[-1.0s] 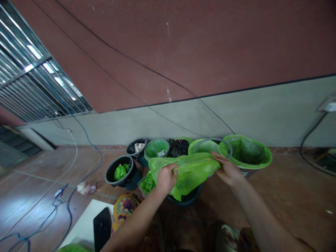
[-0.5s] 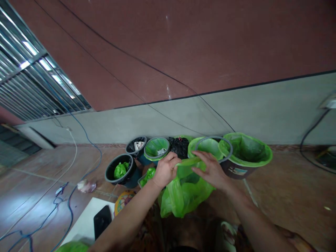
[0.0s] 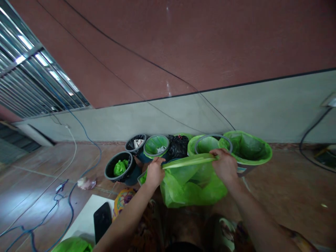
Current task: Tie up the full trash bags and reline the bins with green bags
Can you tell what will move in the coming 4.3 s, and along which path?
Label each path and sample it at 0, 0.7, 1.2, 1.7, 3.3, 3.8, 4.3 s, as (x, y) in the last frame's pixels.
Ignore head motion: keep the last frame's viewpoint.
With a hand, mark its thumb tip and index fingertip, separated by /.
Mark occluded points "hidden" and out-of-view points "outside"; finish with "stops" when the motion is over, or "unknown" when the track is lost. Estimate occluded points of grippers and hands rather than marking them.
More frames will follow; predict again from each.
green plastic trash bag: (192, 182) (188, 167) (189, 166) (196, 190) hidden (177, 177) (179, 177)
left hand: (160, 170)/(166, 161) (147, 164)/(146, 165) (138, 151)/(137, 144) (149, 173)/(153, 166) unknown
right hand: (215, 160)/(209, 155) (227, 155)/(220, 143) (252, 152)/(251, 143) (220, 165)/(217, 164) unknown

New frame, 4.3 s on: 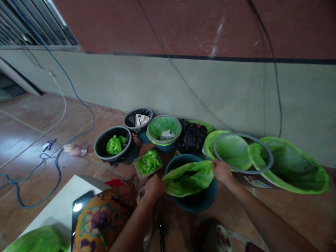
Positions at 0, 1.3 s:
left hand: (160, 182)/(159, 176) (178, 156)/(177, 157)

